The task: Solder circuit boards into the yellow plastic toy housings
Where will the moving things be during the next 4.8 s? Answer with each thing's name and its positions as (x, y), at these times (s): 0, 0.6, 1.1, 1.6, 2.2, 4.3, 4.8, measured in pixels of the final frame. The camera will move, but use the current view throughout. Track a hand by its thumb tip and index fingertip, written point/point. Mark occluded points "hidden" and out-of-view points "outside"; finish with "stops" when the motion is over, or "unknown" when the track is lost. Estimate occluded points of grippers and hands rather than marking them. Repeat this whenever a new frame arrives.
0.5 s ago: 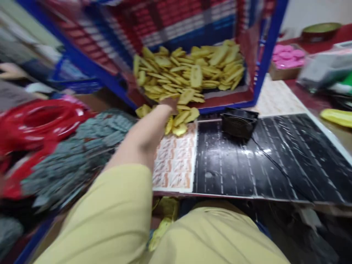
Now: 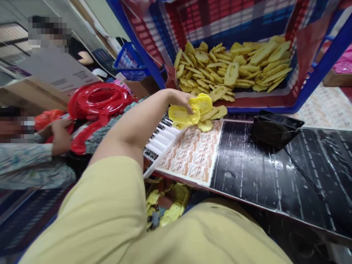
yellow soldering iron: (345, 162) (288, 173) (281, 167) (287, 176) (276, 174) (283, 176) (268, 175)
yellow plastic toy housing: hidden hidden (250, 160) (254, 166) (249, 170) (250, 185) (233, 181)
yellow plastic toy housing: (201, 105) (225, 161) (215, 168) (215, 168) (215, 168) (226, 165) (225, 160)
yellow plastic toy housing: (181, 114) (213, 152) (226, 151) (233, 146) (228, 146) (225, 145) (226, 141)
yellow plastic toy housing: hidden hidden (200, 159) (217, 129) stops
left hand: (193, 117)/(199, 113) (215, 156)/(222, 138) (202, 158)/(202, 152) (218, 148)/(229, 141) (215, 150)/(223, 139) (231, 168)/(239, 156) (225, 158)/(230, 148)

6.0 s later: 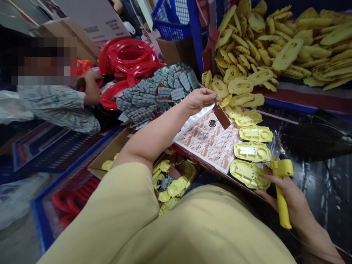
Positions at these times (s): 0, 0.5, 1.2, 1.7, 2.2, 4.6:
yellow soldering iron: (281, 182) (305, 194) (313, 238) (301, 230) (322, 239) (318, 233)
left hand: (223, 94)/(214, 97) (238, 162)/(239, 165) (239, 163)/(242, 167) (239, 163)/(242, 166) (239, 163)/(242, 166) (242, 164)/(242, 166)
right hand: (260, 188)/(262, 178) (268, 184)/(273, 183) (291, 223)/(301, 224) (283, 222)/(289, 223) (294, 225)/(301, 225) (297, 223)/(306, 225)

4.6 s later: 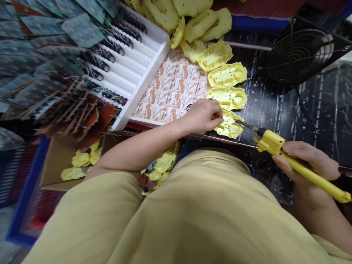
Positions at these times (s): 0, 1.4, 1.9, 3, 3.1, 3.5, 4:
yellow soldering iron: (287, 155) (286, 161) (276, 115) (245, 108) (244, 106) (251, 99) (313, 125)
yellow plastic toy housing: (227, 98) (227, 98) (227, 98) (222, 102) (222, 102) (227, 101) (234, 105)
green circuit board with speaker: hidden hidden hidden hidden hidden (175, 67) (194, 113)
left hand: (218, 119)/(219, 121) (219, 123)/(218, 128) (220, 125)/(219, 129) outside outside (205, 46)/(199, 46) (222, 101)/(227, 102)
right hand: (271, 154)/(278, 153) (266, 163)/(276, 160) (252, 118)/(252, 111) (237, 115)/(230, 106) (239, 114)/(230, 108) (238, 107)/(235, 101) (291, 136)/(327, 99)

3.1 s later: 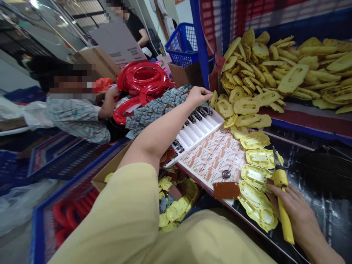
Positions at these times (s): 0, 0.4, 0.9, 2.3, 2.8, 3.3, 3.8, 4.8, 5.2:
yellow soldering iron: (282, 192) (290, 187) outside outside outside outside (326, 254) (317, 202) (286, 173)
yellow plastic toy housing: (257, 178) (262, 179) (269, 190) stops
yellow plastic toy housing: (263, 158) (263, 158) (263, 158) (263, 158) (263, 158) (263, 158) (263, 158) (271, 166) (263, 164)
green circuit board with speaker: hidden (225, 142) (230, 175) hidden hidden hidden hidden (244, 173) (244, 173)
left hand: (212, 96)/(210, 98) (250, 136)/(245, 135) (257, 175)/(262, 178) (259, 175)/(260, 178) (261, 174)/(262, 179) (258, 178)/(257, 180) (258, 178)/(255, 181) (260, 162)/(268, 163) (207, 110)/(211, 111)
right hand: (275, 197)/(265, 188) (274, 190)/(271, 181) outside (326, 242)/(339, 252) (322, 246)/(337, 251) (323, 252)/(348, 247) (301, 239)/(316, 253) (291, 199)/(286, 189) (272, 175)/(272, 170)

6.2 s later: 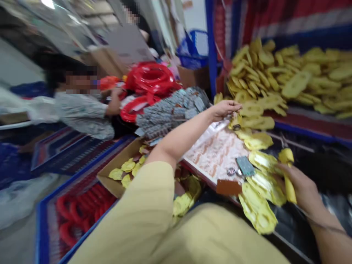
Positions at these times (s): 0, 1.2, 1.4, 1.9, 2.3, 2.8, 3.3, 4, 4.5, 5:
yellow soldering iron: (288, 170) (330, 214) (327, 211) (327, 210) (340, 219) (337, 224) (325, 221) (332, 224) (345, 229) (330, 220)
yellow plastic toy housing: (257, 209) (257, 209) (257, 209) (257, 209) (257, 209) (257, 209) (257, 209) (257, 209) (257, 209) (244, 193)
yellow plastic toy housing: (264, 162) (273, 168) stops
brown circuit board with speaker: (229, 188) (229, 188) (229, 188) (229, 188) (229, 188) (229, 188) (229, 188) (229, 188) (231, 190) (243, 169)
green circuit board with speaker: hidden hidden hidden hidden hidden (245, 165) (245, 166) (244, 166) (250, 158) (250, 158)
right hand: (275, 175)/(272, 168) (308, 205)/(316, 205) (305, 202)/(312, 204) (304, 202)/(312, 206) (318, 209)/(331, 205) (314, 211)/(329, 208) (301, 211)/(311, 219) (310, 212)/(321, 217) (310, 222)/(304, 216) (306, 210)/(301, 210)

